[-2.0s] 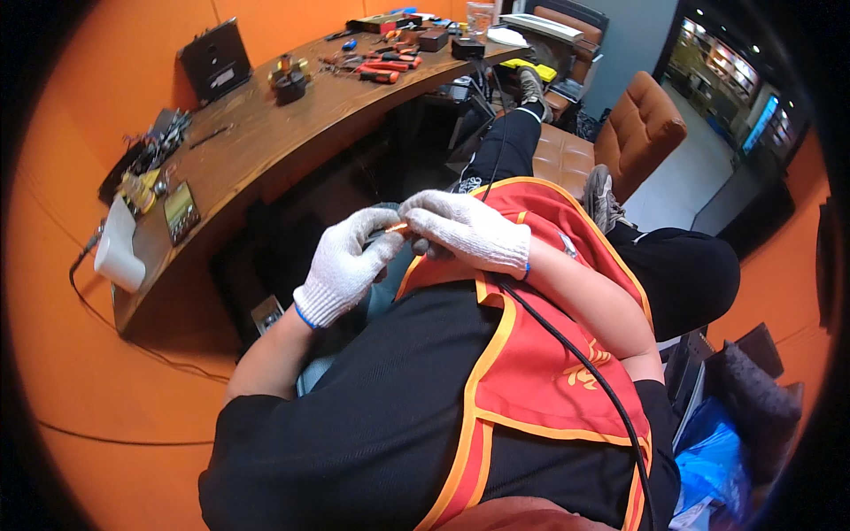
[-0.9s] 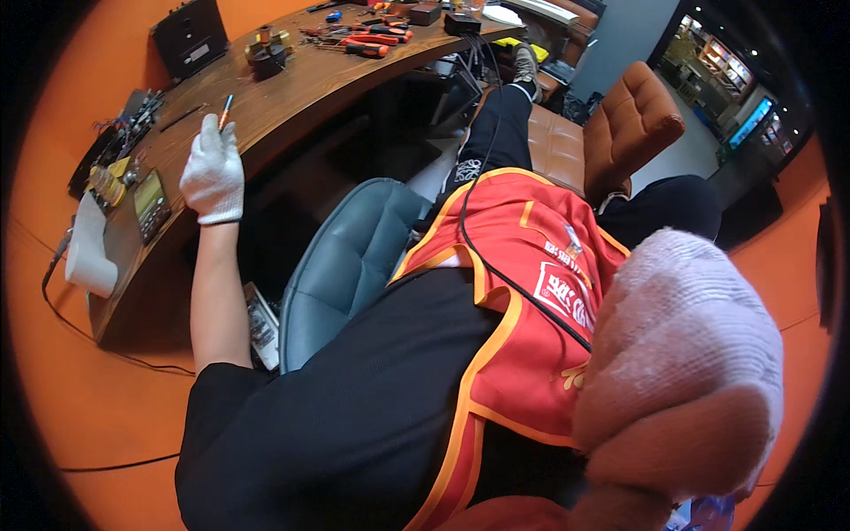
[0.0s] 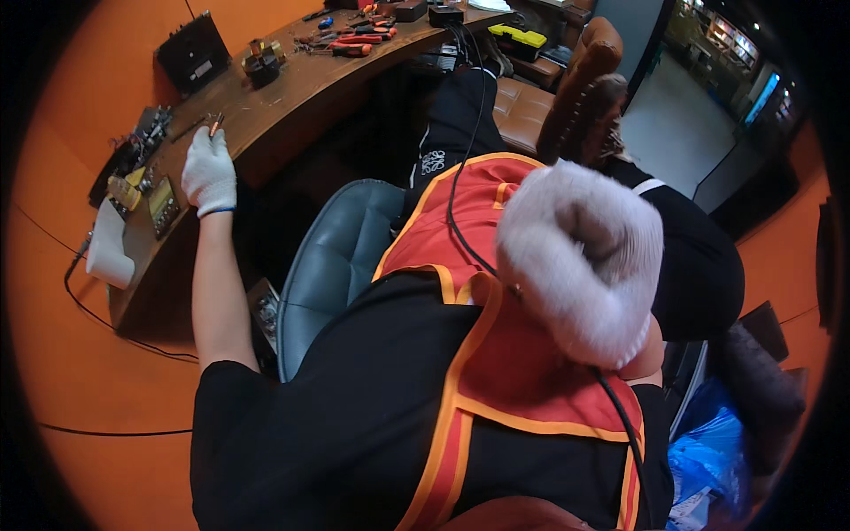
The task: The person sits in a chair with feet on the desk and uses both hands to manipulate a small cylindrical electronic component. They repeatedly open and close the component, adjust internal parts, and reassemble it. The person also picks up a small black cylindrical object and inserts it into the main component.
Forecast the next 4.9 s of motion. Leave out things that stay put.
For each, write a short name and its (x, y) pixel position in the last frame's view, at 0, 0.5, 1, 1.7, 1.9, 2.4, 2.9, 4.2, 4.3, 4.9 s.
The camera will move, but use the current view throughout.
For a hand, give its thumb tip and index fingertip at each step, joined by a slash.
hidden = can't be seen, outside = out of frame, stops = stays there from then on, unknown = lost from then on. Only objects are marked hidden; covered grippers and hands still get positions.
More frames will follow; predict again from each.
black rod wound with copper wire: (214, 129) (214, 131) (222, 123) (390, 191) (364, 199) (372, 212) (389, 206) (391, 198) stops
left hand: (219, 131)/(206, 129) (219, 133)/(204, 131) (226, 127)/(212, 123) (375, 195)/(382, 195) (353, 203)/(359, 197) (363, 219)/(359, 199) (386, 214)/(385, 198) (391, 217)/(387, 193) (390, 216)/(385, 192) (386, 210)/(383, 190)
right hand: (504, 260)/(510, 247) (544, 180)/(547, 207) (511, 196)/(515, 217) (405, 157)/(407, 191) (372, 171)/(377, 203) (391, 192)/(373, 191) (409, 188)/(392, 190) (411, 186)/(393, 182) stops

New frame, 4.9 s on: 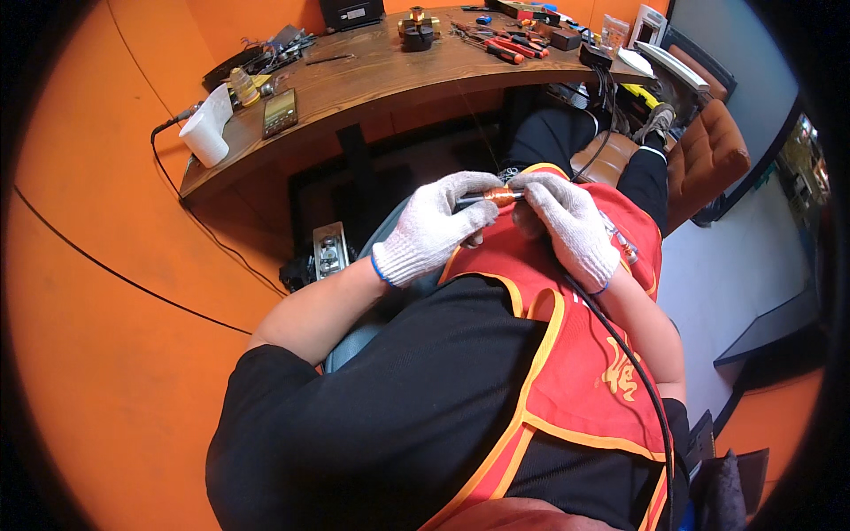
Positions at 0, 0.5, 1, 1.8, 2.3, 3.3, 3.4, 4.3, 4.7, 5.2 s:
black rod wound with copper wire: (499, 196) (500, 199) (505, 196) (506, 191) (510, 204) (503, 207) (501, 202) (498, 201) (470, 211) (482, 210)
left hand: (492, 204)/(495, 187) (493, 209)/(496, 191) (490, 200)/(492, 183) (478, 187)/(492, 179) (496, 211)/(500, 222) (488, 216)/(488, 203) (481, 216)/(482, 207) (469, 206)/(476, 186) (436, 217)/(448, 203) (453, 212)/(464, 198)
right hand: (528, 191)/(510, 186) (525, 194)/(507, 189) (532, 192)/(513, 187) (531, 191)/(517, 184) (533, 189)/(520, 182) (526, 197)/(514, 194) (524, 194)/(511, 187) (525, 196)/(502, 184) (492, 208)/(477, 194) (505, 205)/(490, 193)

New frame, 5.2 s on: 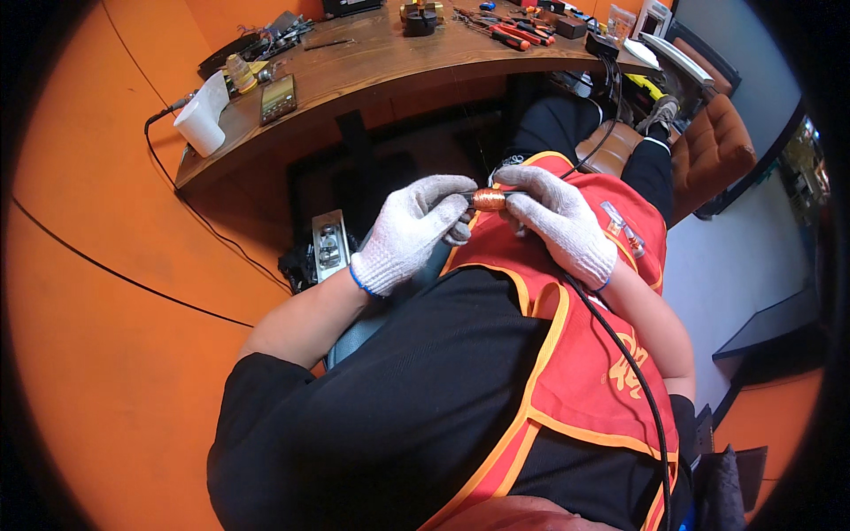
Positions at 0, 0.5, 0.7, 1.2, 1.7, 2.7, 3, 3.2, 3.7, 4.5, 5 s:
black rod wound with copper wire: (489, 199) (486, 191) (488, 197) (490, 199) (487, 199) (486, 208) (486, 216) (484, 211) (485, 222) (476, 221) (471, 222)
left hand: (459, 201)/(470, 186) (457, 196)/(466, 181) (461, 201)/(467, 183) (459, 199)/(469, 189) (456, 197)/(471, 189) (468, 207)/(478, 199) (473, 218)/(478, 212) (475, 213)/(480, 205) (482, 231)/(483, 211) (481, 239)/(478, 212) (481, 240)/(477, 214)
right hand: (514, 195)/(497, 182) (516, 197)/(500, 189) (521, 195)/(503, 187) (512, 206)/(497, 188) (515, 201)/(499, 185) (509, 212)/(493, 194) (505, 216)/(491, 195) (512, 216)/(497, 204) (508, 216)/(495, 209) (507, 208)/(496, 198) (503, 212)/(492, 208)

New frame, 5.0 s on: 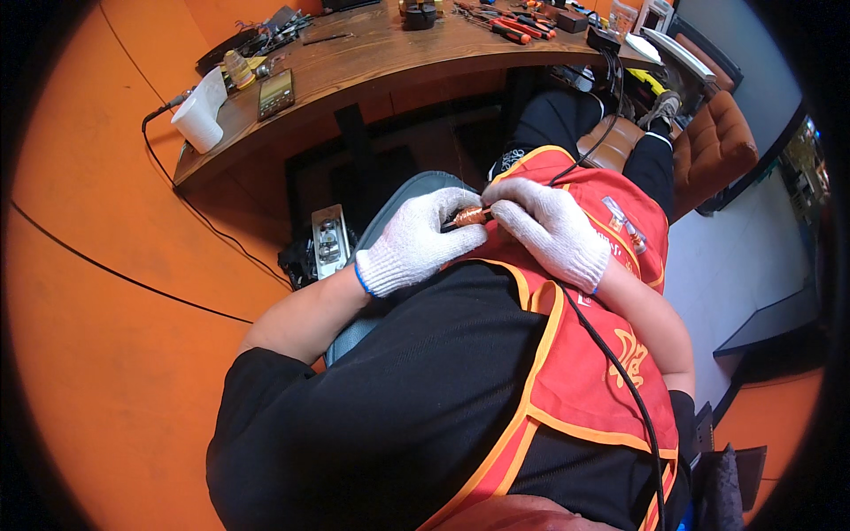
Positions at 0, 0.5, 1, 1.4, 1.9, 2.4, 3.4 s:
black rod wound with copper wire: (470, 216) (477, 214) (487, 202) (486, 198) (486, 204) (434, 176) (439, 167)
left hand: (481, 235)/(476, 209) (485, 236)/(480, 202) (455, 192)/(470, 206) (454, 194)/(469, 198) (460, 206)/(473, 218) (399, 156)/(410, 151) (413, 160)/(424, 154)
right hand: (503, 207)/(491, 203) (499, 213)/(490, 197) (509, 202)/(504, 185) (509, 197)/(500, 177) (509, 197)/(496, 177) (451, 189)/(439, 190) (459, 158)/(444, 148)

